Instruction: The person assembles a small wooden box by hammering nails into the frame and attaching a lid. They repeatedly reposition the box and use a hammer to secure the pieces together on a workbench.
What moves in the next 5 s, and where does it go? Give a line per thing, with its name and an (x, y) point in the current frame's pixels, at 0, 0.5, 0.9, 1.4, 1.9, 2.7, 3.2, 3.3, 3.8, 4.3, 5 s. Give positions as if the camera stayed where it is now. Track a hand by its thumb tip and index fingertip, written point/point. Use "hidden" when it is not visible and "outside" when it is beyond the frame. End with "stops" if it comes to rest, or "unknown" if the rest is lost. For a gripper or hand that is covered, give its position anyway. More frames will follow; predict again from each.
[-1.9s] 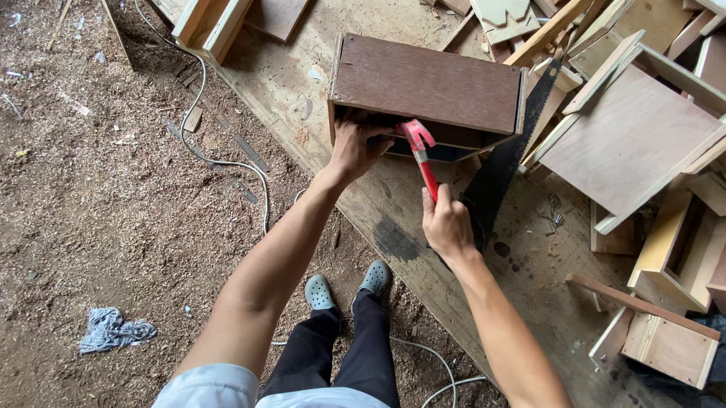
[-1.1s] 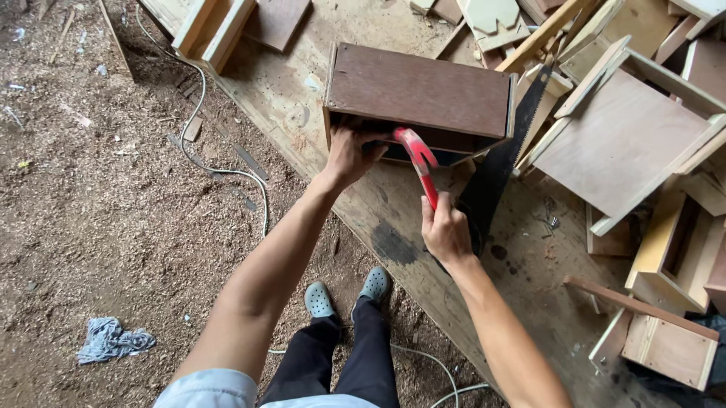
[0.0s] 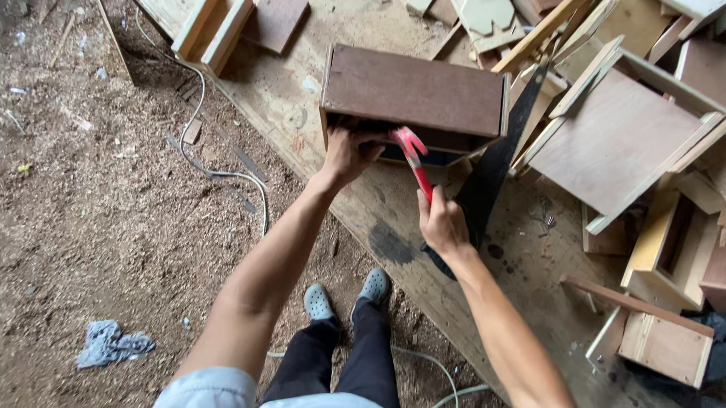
red claw hammer: (420, 173) (419, 184) (424, 179) (422, 180) (423, 187) (437, 198) (439, 183) (443, 180) (449, 161) (447, 153) (453, 154)
left hand: (382, 152)/(386, 139) (382, 154)/(386, 140) (380, 155)/(385, 137) (381, 153)/(384, 136) (381, 152)/(383, 133) (368, 152)/(379, 134) (371, 145)/(379, 136) stops
right hand: (419, 198)/(428, 205) (421, 200)/(428, 200) (423, 200)/(432, 206) (420, 198)/(428, 207) (423, 209)/(433, 218) (436, 209)/(435, 215) (440, 170)/(437, 197) (445, 163)/(442, 190) (437, 139)/(449, 171) (434, 137)/(435, 153) (440, 138)/(440, 151)

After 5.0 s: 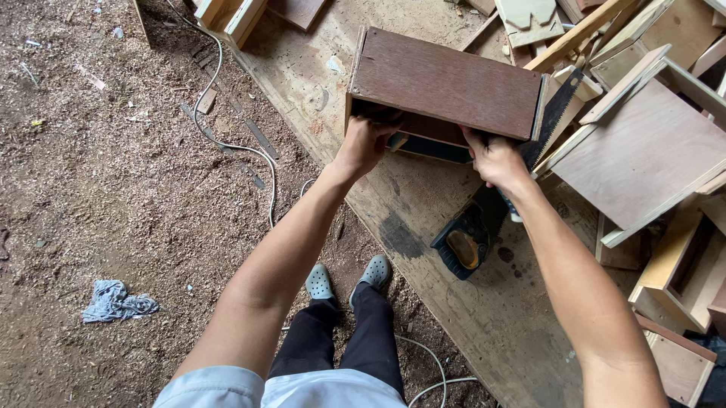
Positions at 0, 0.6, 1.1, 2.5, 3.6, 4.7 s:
red claw hammer: (478, 148) (472, 144) (467, 143) (472, 144) (476, 146) (448, 212)
left hand: (390, 131)/(406, 119) (391, 133)/(409, 118) (390, 132)/(406, 125) (393, 131)/(410, 124) (390, 131)/(412, 120) (407, 141)/(413, 118)
right hand: (466, 130)/(464, 144) (457, 131)/(458, 139) (456, 127)/(460, 134) (464, 135)/(468, 154) (467, 136)/(464, 147) (444, 223)/(449, 233)

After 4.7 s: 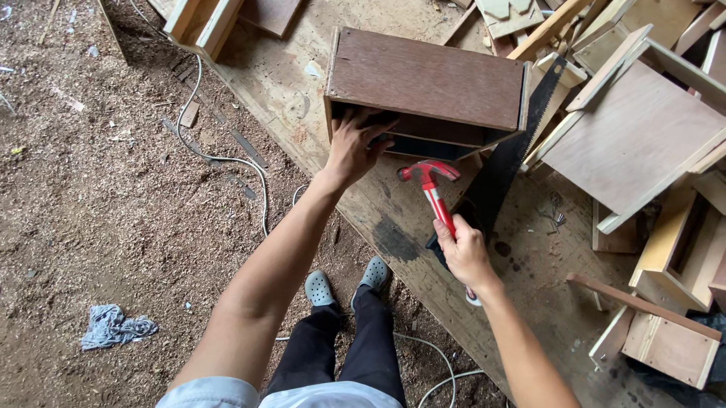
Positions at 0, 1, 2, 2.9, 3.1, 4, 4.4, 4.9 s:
red claw hammer: (440, 210) (437, 168) (432, 167) (435, 167) (433, 163) (441, 166) (436, 156) (435, 157)
right hand: (436, 221)/(442, 231) (433, 183)/(441, 182) (432, 177)/(441, 181) (436, 177)/(444, 181) (434, 177)/(443, 183) (435, 171)/(445, 174) stops

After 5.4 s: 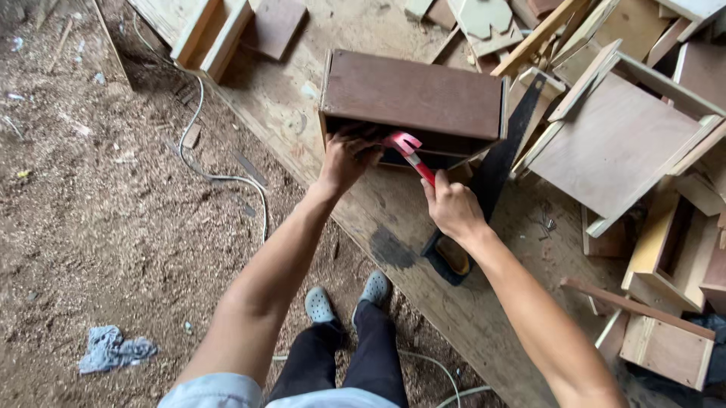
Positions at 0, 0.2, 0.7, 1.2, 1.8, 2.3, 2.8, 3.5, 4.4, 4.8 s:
red claw hammer: (424, 171) (425, 175) (426, 177) (429, 179) (420, 171) (422, 178) (437, 211) (429, 260) (423, 256) (418, 263)
brown wooden box with dividers: (413, 110) (411, 112) (410, 111) (413, 113) (415, 111) (419, 118) (414, 117) (390, 112) (378, 154) (392, 163)
left hand: (379, 154)/(381, 142) (379, 155)/(381, 141) (379, 155)/(377, 144) (378, 158)/(359, 162) (379, 157)/(357, 161) (381, 160)/(361, 165) (375, 176)/(368, 164) (372, 113)/(402, 63) (319, 154)/(319, 150) (320, 180)/(314, 179)
right hand: (427, 185)/(438, 187) (424, 183)/(435, 183) (424, 183)/(434, 184) (425, 185)/(434, 186) (422, 182)/(432, 184) (422, 187)/(431, 191) (442, 224)/(442, 231) (425, 272)/(422, 279) (413, 255)/(412, 262) (420, 263)/(426, 267)

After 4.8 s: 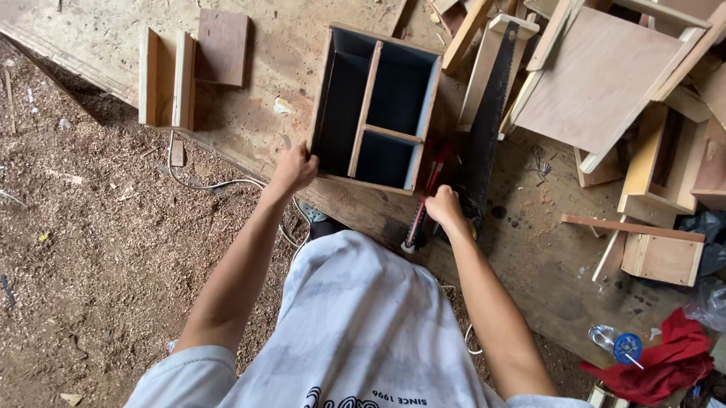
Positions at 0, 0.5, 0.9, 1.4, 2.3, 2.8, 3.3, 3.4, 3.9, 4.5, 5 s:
red claw hammer: (428, 196) (442, 175) (457, 174) (463, 159) (438, 124) (432, 95) (433, 118) (433, 113) (427, 119) (424, 163) (435, 194)
brown wooden box with dividers: (375, 110) (374, 100) (339, 128) (330, 131) (331, 128) (332, 114) (334, 117) (333, 118) (330, 120) (327, 126) (327, 114)
left hand: (313, 153)/(306, 152) (327, 98)/(316, 99) (323, 78)/(320, 72) (247, 88)/(259, 118) (241, 93)/(266, 95) (260, 99)/(260, 86) (259, 103)/(261, 92) (258, 104)/(260, 93) (254, 105)/(254, 94) (255, 110)/(257, 96) (256, 120)/(268, 113)
right hand: (430, 196)/(436, 197) (433, 181)/(438, 175) (450, 175)/(448, 177) (458, 159)/(444, 171) (440, 118)/(431, 137) (432, 88)/(428, 109) (436, 107)/(429, 124) (433, 105)/(426, 122) (424, 110)/(423, 124) (423, 154)/(420, 169) (436, 191)/(429, 206)

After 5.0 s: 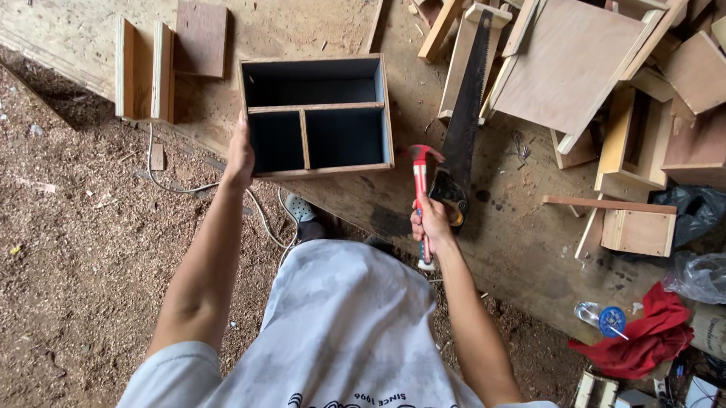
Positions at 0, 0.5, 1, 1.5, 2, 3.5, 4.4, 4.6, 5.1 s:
red claw hammer: (422, 197) (424, 204) (446, 190) (446, 156) (441, 154) (518, 125) (513, 69) (511, 73) (509, 168)
brown wooden box with dividers: (315, 116) (318, 112) (328, 108) (325, 107) (321, 96) (385, 94) (407, 103) (407, 105) (375, 55)
left hand: (243, 120)/(255, 113) (244, 113)/(248, 106) (242, 122)/(253, 121) (268, 138)/(251, 96) (250, 109)/(249, 67) (396, 131)/(369, 38) (380, 87)/(386, 42) (384, 87)/(380, 42) (357, 47)/outside
right hand: (423, 194)/(416, 209) (418, 199)/(413, 213) (441, 189)/(438, 202) (445, 155)/(439, 171) (432, 154)/(433, 166) (519, 148)/(523, 161) (511, 96)/(516, 109) (511, 101)/(513, 115) (503, 171)/(494, 187)

